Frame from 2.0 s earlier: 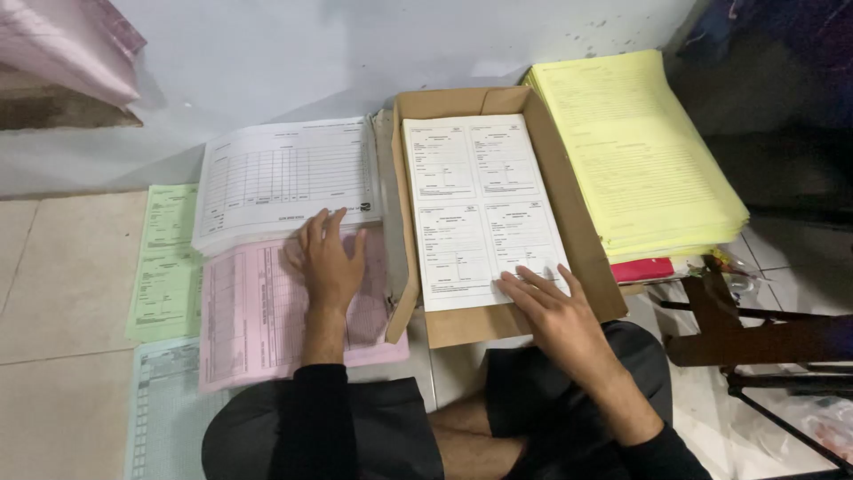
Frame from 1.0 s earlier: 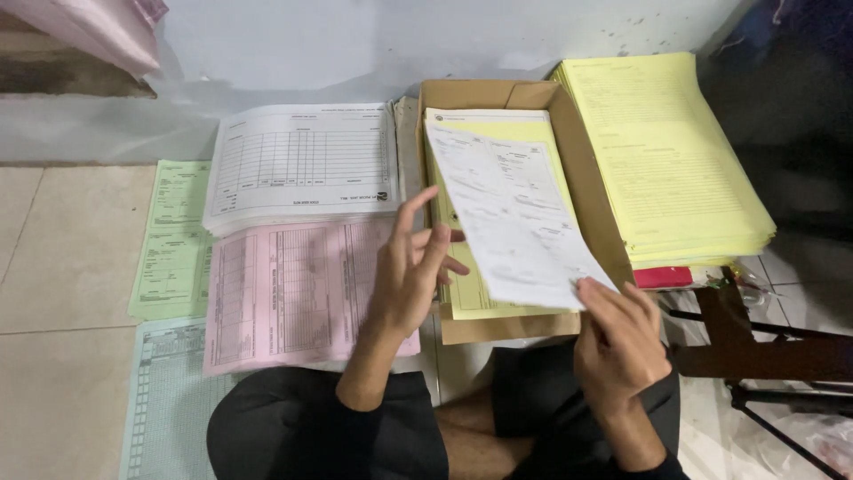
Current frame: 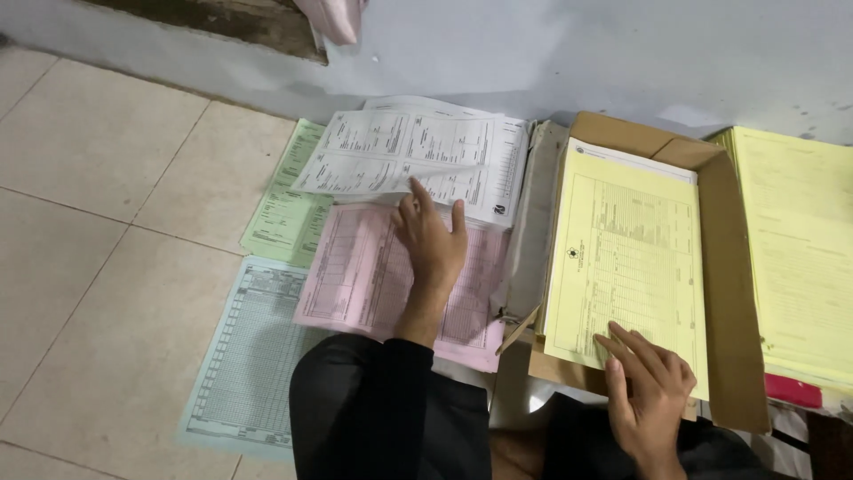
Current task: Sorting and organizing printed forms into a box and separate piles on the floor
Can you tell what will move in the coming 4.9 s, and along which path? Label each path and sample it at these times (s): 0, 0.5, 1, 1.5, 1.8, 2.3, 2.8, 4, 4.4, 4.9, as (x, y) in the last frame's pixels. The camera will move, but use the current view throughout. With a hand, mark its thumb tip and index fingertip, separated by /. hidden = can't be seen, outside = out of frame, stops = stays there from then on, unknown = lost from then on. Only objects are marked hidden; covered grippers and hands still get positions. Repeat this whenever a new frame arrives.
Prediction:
white four-panel form: (400, 155) (426, 150) (431, 154) (451, 150) stops
yellow form with round logo: (626, 260) (626, 260) (626, 260) (629, 266) (629, 259) (674, 280) (772, 298) (820, 248) stops
left hand: (459, 202)/(414, 180) (466, 209)/(454, 200) (474, 216)/(454, 188) (473, 216)/(457, 193) (470, 217)/(456, 194) (470, 220)/(461, 200) (475, 220)/(466, 200) (471, 221)/(463, 200) (472, 223)/(464, 201) (488, 227)/(479, 202)
right hand: (608, 360)/(599, 341) (594, 361)/(597, 338) (588, 381)/(597, 344) (632, 378)/(628, 354) (635, 367)/(630, 346) (685, 364)/(684, 354) outside/(850, 389) (788, 326)/(789, 303) (775, 320)/(784, 300) (667, 353)/(674, 318)

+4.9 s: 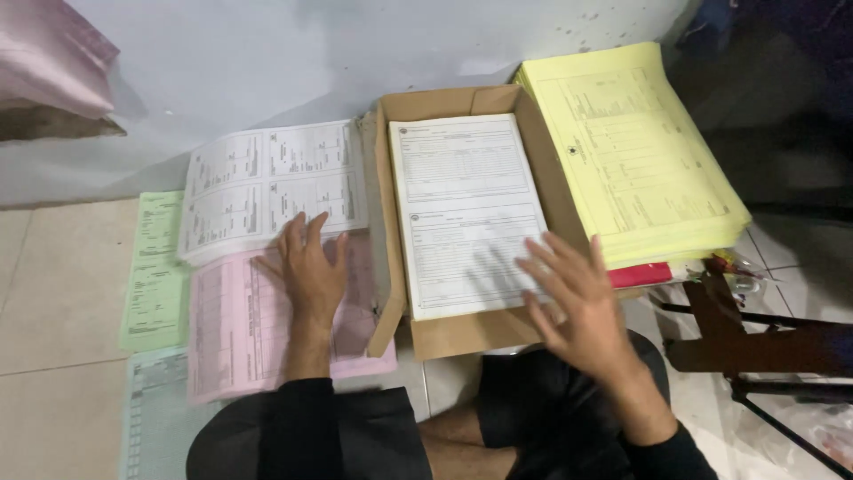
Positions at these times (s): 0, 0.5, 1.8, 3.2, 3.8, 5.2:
white form with two ruled tables: (469, 211) (480, 212) (237, 212) (264, 187) stops
yellow-green four-panel form: hidden hidden (459, 212) (459, 212) (459, 212) (475, 226)
left hand: (346, 238)/(327, 218) (339, 234)/(319, 209) (238, 249)/(192, 248) (307, 222)/(254, 216) (320, 222)/(270, 210) (339, 220)/(314, 198)
right hand: (527, 295)/(516, 264) (510, 307)/(487, 293) (484, 296)/(473, 280) (477, 292)/(467, 279) (462, 317)/(464, 281) (521, 297)/(502, 294)

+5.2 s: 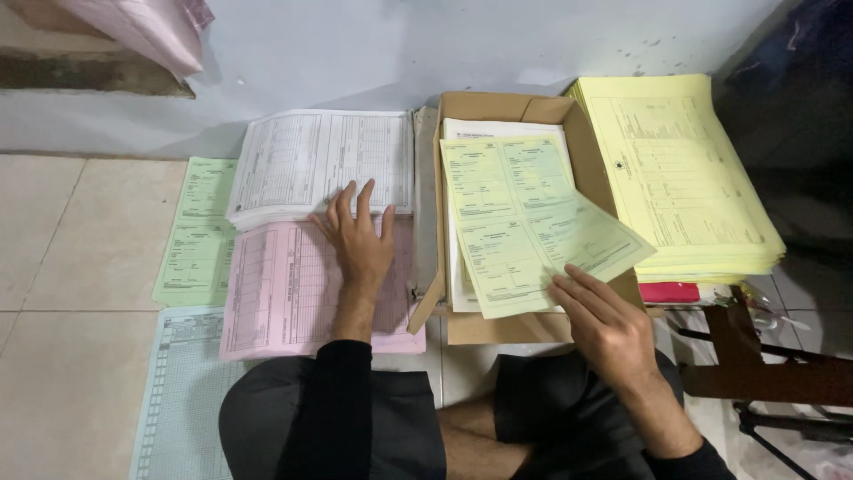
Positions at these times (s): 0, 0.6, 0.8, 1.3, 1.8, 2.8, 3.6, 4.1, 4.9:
yellow-green four-panel form: (530, 224) (642, 228) (693, 239) (676, 171) (669, 164) stops
white form with two column boxes: (486, 131) (486, 131) (486, 131) (486, 131) (486, 131) (520, 213) (398, 187) (324, 170) (321, 170)
left hand: (392, 206)/(373, 182) (390, 216)/(375, 192) (389, 217)/(372, 194) (388, 218)/(378, 196) (402, 217)/(390, 187) (410, 222)/(390, 182) (378, 232)/(368, 194) (333, 218)/(320, 208) (340, 215)/(321, 236)
right hand: (572, 294)/(553, 290) (727, 286)/(708, 284) (750, 299)/(737, 297) (713, 254)/(711, 235) (675, 261)/(687, 222) (568, 300)/(555, 288) (501, 335)/(502, 303) (518, 317)/(527, 288) (517, 320)/(527, 291)

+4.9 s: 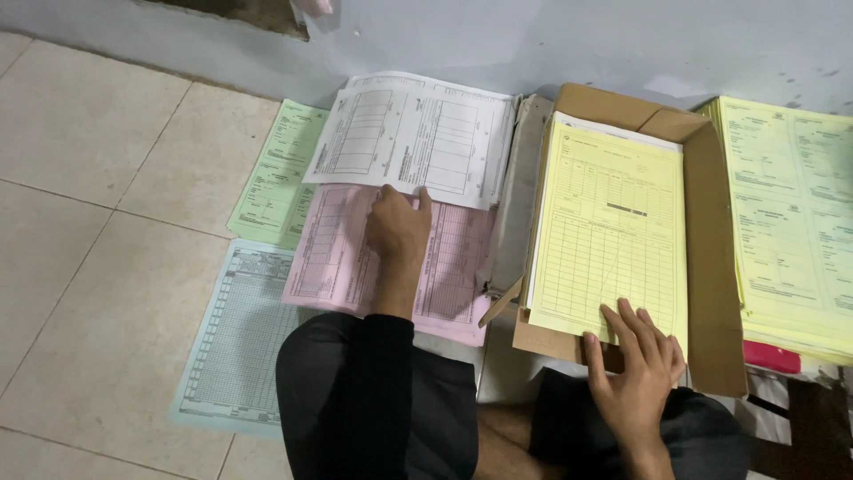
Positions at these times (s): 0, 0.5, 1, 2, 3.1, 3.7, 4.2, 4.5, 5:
yellow grid form with dark title: (613, 237) (613, 237) (611, 236) (612, 233) (601, 236) (616, 245) (744, 261) (773, 234) (759, 219)
left hand: (421, 189)/(398, 206) (463, 197)/(436, 171) (465, 196)/(433, 164) (468, 198)/(451, 173) (467, 199)/(450, 175) (469, 201)/(452, 177) (461, 202)/(448, 180) (458, 198)/(449, 179) (457, 203)/(448, 186)
right hand: (586, 339)/(605, 312) (587, 340)/(604, 312) (598, 348)/(606, 317) (592, 326)/(609, 305) (612, 327)/(624, 302) (713, 321)/(689, 313) outside outside outside

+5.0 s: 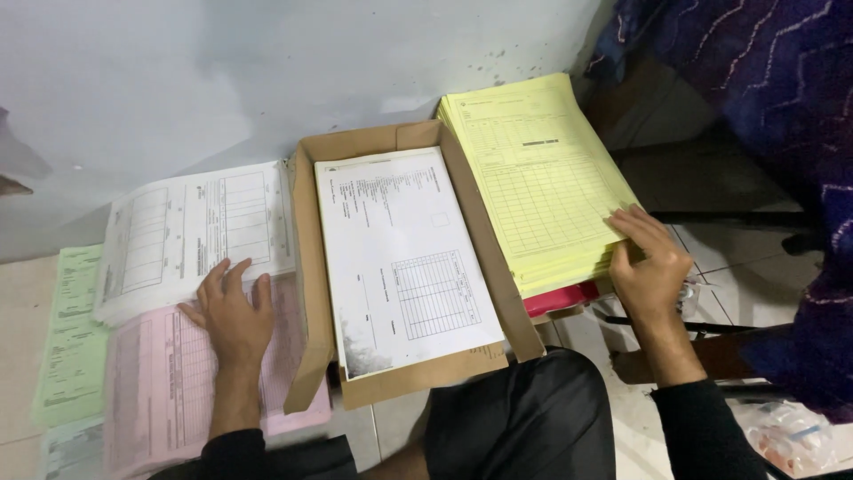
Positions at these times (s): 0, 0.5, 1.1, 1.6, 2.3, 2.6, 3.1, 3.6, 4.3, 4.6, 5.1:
white form with smudged corner: (405, 260) (405, 260) (406, 282) (327, 282) (184, 249) (177, 243) (193, 234) (190, 227) stops
yellow form with round logo: hidden hidden (378, 267) (378, 267) (378, 267) (378, 267) (378, 267) (397, 262) (371, 279) (371, 280) (395, 284)
left hand: (266, 278)/(251, 266) (268, 278)/(249, 262) (267, 292)/(258, 276) (235, 312)/(272, 325) (207, 281)/(180, 273) (246, 261)/(124, 303) (252, 269)/(200, 262) (268, 271)/(212, 252) (268, 271)/(226, 253) stops
right hand: (625, 240)/(612, 222) (473, 349)/(451, 335) (467, 361)/(450, 351) (411, 368)/(389, 366) (390, 354)/(392, 324) (391, 350)/(394, 322) (376, 373)/(381, 324) (456, 354)/(436, 336) (438, 367)/(416, 346) (438, 367)/(417, 344) (456, 356)/(438, 344)

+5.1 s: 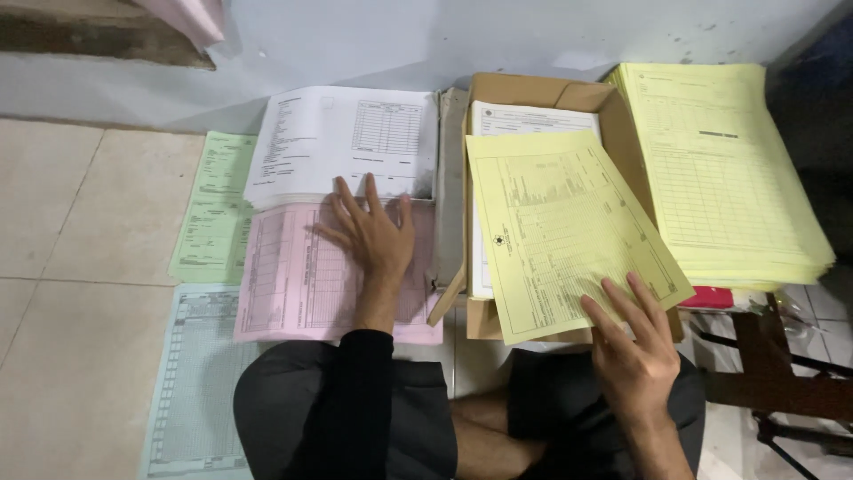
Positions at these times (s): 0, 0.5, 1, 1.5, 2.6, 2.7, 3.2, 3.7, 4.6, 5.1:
yellow form with round logo: (566, 233) (712, 235) (765, 186) (738, 156) (710, 157) stops
white two-section form with logos: (526, 121) (526, 121) (526, 121) (526, 121) (537, 204) (544, 209) (546, 206) (491, 208) (323, 167) (320, 163)
yellow form with dense table: hidden hidden hidden hidden hidden hidden (512, 270) (512, 270) (518, 222) (529, 217)
left hand: (406, 197)/(369, 175) (405, 202)/(373, 175) (403, 203)/(373, 177) (399, 202)/(370, 175) (394, 193)/(360, 171) (393, 191)/(363, 172) (364, 178)/(337, 162) (440, 218)/(408, 153) (329, 198)/(277, 190) (339, 191)/(300, 182)
right hand: (595, 319)/(586, 303) (773, 322)/(763, 312) (800, 282)/(810, 263) (763, 233)/(764, 213) (568, 308)/(550, 298) (571, 313)/(572, 302) (612, 305)/(612, 286) (524, 316)/(516, 307) (508, 335)/(514, 302) (547, 323)/(540, 301)

